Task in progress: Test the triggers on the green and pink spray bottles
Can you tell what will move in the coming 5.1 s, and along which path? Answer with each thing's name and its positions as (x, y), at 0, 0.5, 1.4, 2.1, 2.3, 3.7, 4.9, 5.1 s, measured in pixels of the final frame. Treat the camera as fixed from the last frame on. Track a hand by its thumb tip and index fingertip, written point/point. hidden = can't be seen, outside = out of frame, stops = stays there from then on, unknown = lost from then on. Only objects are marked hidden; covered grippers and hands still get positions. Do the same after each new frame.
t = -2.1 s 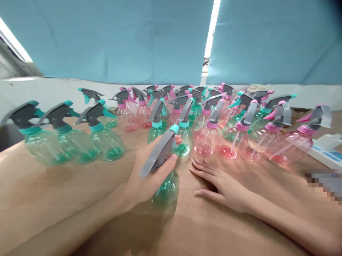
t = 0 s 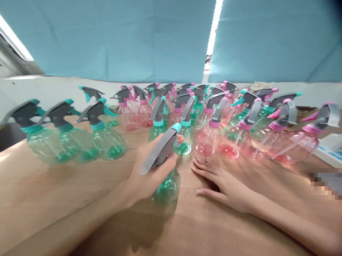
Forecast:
left hand: (177, 154)/(181, 143) (176, 157)/(182, 142) (176, 153)/(182, 142) (174, 162)/(183, 151) (170, 161)/(178, 156) (177, 158)/(185, 138) (170, 161)/(178, 153) (170, 161)/(176, 157)

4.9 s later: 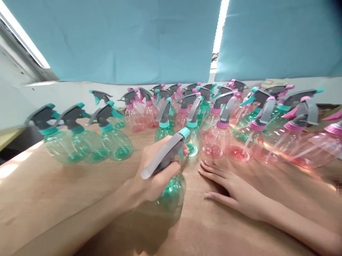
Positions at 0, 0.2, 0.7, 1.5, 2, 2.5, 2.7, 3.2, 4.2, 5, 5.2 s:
green spray bottle with grey trigger head: (169, 175) (169, 175) (171, 168) (171, 168) (170, 168) (170, 170) (170, 170) (170, 170) (131, 193) (137, 143) (138, 140)
left hand: (177, 163)/(185, 155) (177, 163)/(183, 159) (181, 158)/(189, 145) (182, 155)/(189, 142) (183, 154)/(188, 144) (178, 160)/(184, 153) (178, 159)/(183, 155) (183, 156)/(189, 143) (147, 182)/(146, 153) (127, 192)/(130, 189) (129, 192)/(132, 187)

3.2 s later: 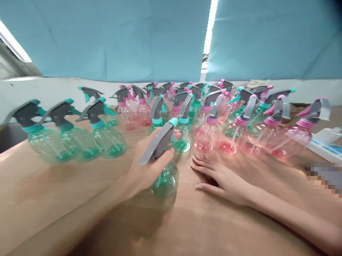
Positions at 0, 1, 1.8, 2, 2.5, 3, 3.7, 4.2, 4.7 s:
green spray bottle with grey trigger head: (162, 162) (125, 184) (131, 140) (132, 137) (132, 133) (133, 129) stops
green spray bottle with grey trigger head: (157, 124) (157, 124) (157, 124) (157, 124) (157, 124) (157, 124) (156, 133) (156, 138) (173, 175)
left hand: (174, 149)/(180, 137) (140, 173)/(139, 147) (120, 188)/(123, 185) (122, 188)/(126, 183) (123, 186)/(126, 183) (120, 185)/(123, 184) (113, 199)/(115, 198) (108, 202)/(111, 202) (185, 165)/(176, 135)
right hand: (198, 189)/(190, 166) (114, 219)/(129, 182) (124, 154)/(135, 137) (126, 149)/(136, 135) (128, 144)/(137, 130) (131, 141)/(136, 129) (149, 128)/(164, 115) (151, 135)/(160, 137) (175, 178)/(183, 179)

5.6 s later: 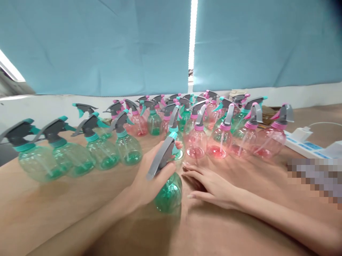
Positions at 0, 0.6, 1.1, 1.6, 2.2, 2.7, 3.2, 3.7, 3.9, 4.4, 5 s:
left hand: (174, 160)/(181, 148) (175, 159)/(181, 148) (178, 160)/(183, 150) (176, 159)/(182, 149) (172, 162)/(181, 153) (170, 162)/(178, 155) (170, 160)/(178, 149) (170, 162)/(179, 148) (169, 161)/(179, 148) (169, 162)/(179, 149) (168, 160)/(176, 159)

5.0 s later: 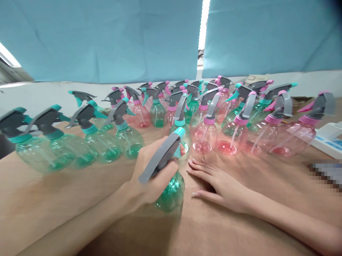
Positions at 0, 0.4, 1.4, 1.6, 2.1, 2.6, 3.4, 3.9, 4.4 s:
left hand: (174, 160)/(182, 159) (174, 159)/(183, 152) (177, 155)/(184, 144) (178, 156)/(184, 144) (177, 154)/(184, 146) (176, 154)/(179, 157) (178, 151)/(183, 140) (179, 154)/(182, 142) (177, 151)/(181, 142)

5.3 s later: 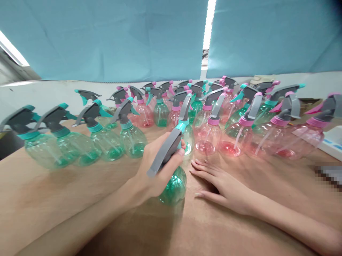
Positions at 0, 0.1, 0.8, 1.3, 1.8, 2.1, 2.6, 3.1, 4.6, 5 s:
green spray bottle with grey trigger head: (170, 168) (170, 168) (170, 166) (170, 165) (170, 165) (170, 164) (170, 165) (168, 166) (160, 156) (158, 140)
left hand: (182, 149)/(185, 152) (182, 150)/(185, 154) (180, 148)/(184, 139) (180, 148)/(184, 139) (179, 148)/(184, 139) (180, 148)/(184, 141) (182, 146)/(183, 142) (182, 145)/(181, 150) (146, 163)/(141, 141) (136, 184)/(140, 179)

